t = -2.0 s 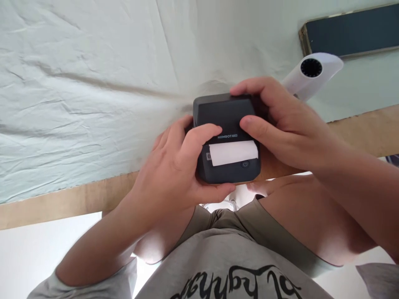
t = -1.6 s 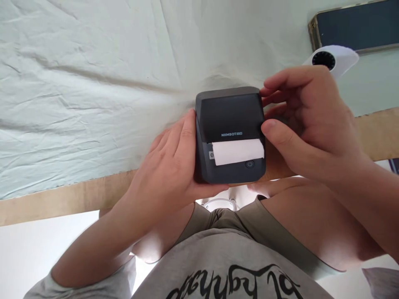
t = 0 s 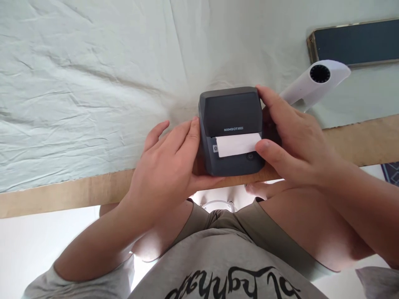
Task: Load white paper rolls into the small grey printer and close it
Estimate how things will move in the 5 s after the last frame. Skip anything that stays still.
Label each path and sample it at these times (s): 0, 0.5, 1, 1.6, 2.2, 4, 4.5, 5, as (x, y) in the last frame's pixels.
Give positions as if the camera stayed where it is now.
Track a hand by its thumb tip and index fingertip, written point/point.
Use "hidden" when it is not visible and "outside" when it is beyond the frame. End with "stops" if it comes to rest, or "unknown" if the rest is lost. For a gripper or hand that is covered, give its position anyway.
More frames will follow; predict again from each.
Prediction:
white paper roll with narrow core: (238, 145) (240, 148) (240, 149) (238, 144) (241, 125) hidden hidden hidden
white paper roll with wide black core: (313, 84) (313, 84) (313, 84) (313, 84) (313, 84) (313, 84) (309, 86) (267, 113)
left hand: (223, 168)/(206, 122) (220, 166)/(210, 125) (218, 165)/(212, 125) (224, 177)/(204, 121) (229, 172)/(204, 118) (225, 167)/(208, 108) (221, 166)/(206, 108) (223, 169)/(212, 109)
right hand: (255, 150)/(243, 92) (263, 121)/(238, 99) (257, 138)/(235, 93) (255, 134)/(240, 98) (236, 101)/(243, 102) unknown

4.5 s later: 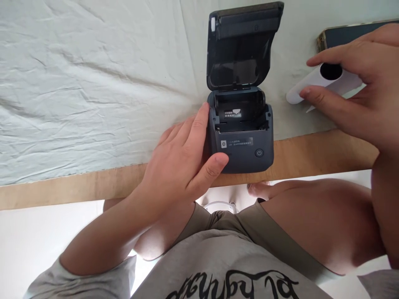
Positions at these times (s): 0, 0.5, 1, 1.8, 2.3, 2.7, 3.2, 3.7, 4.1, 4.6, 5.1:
white paper roll with wide black core: (320, 83) (278, 107) (249, 93) (241, 125) (238, 127) (240, 141) (241, 141) (245, 141) (248, 142) (245, 140) (244, 134)
left hand: (229, 160)/(213, 105) (232, 164)/(220, 106) (225, 175)/(211, 120) (230, 140)/(218, 130) (223, 142)/(219, 125) (232, 138)/(221, 108) (244, 150)/(234, 114) (249, 186)/(221, 106) (238, 170)/(216, 116) (237, 169)/(213, 119) (221, 151)/(216, 117)
right hand: (298, 93)/(298, 66) (259, 105)/(217, 99) (242, 96)/(237, 86) (253, 156)/(242, 145) (340, 35)/outside (256, 99)/(244, 89) (247, 112)/(248, 93) (268, 107)/(247, 90) (267, 120)/(245, 88) (268, 120)/(252, 77) (270, 98)/(266, 83)

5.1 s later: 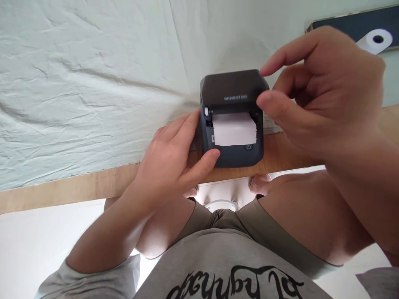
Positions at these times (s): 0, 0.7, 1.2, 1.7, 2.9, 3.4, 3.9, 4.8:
white paper roll with narrow core: (373, 44) (373, 44) (373, 44) (373, 44) (373, 44) (321, 85) (285, 113) (262, 79)
white paper roll with wide black core: (234, 130) (232, 118) (264, 100) (321, 67) (286, 76) stops
right hand: (253, 92)/(251, 78) (231, 114)/(225, 106) unknown

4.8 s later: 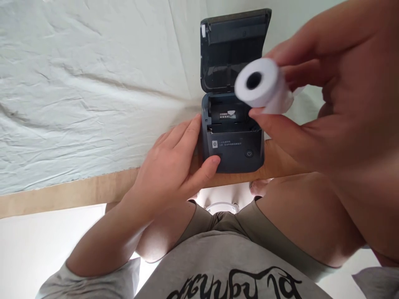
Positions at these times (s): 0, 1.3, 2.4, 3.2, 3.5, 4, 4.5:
white paper roll with narrow core: (264, 86) (231, 126) (235, 126) (237, 137) stops
left hand: (211, 152)/(203, 116) (212, 153)/(223, 126) (208, 152)/(225, 145) (211, 156)/(218, 119) (212, 154)/(218, 123) (220, 171)/(208, 114) (218, 169)/(205, 118)
right hand: (255, 107)/(252, 80) (239, 146)/(244, 148) (300, 51)/(280, 41) (233, 118)/(268, 141) (231, 119)/(271, 138) (266, 124)/(269, 132) (264, 125)/(262, 126)

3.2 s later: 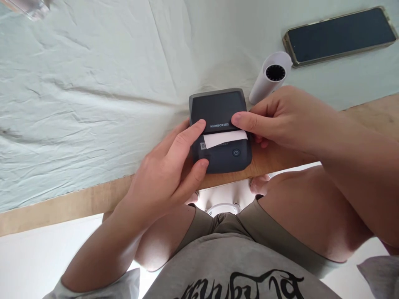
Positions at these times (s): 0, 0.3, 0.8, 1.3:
left hand: (201, 159)/(205, 123) (202, 157)/(206, 127) (213, 172)/(197, 119) (212, 171)/(195, 123)
right hand: (221, 121)/(257, 141) (219, 122)/(258, 137) (254, 124)/(257, 132) (252, 125)/(250, 126)

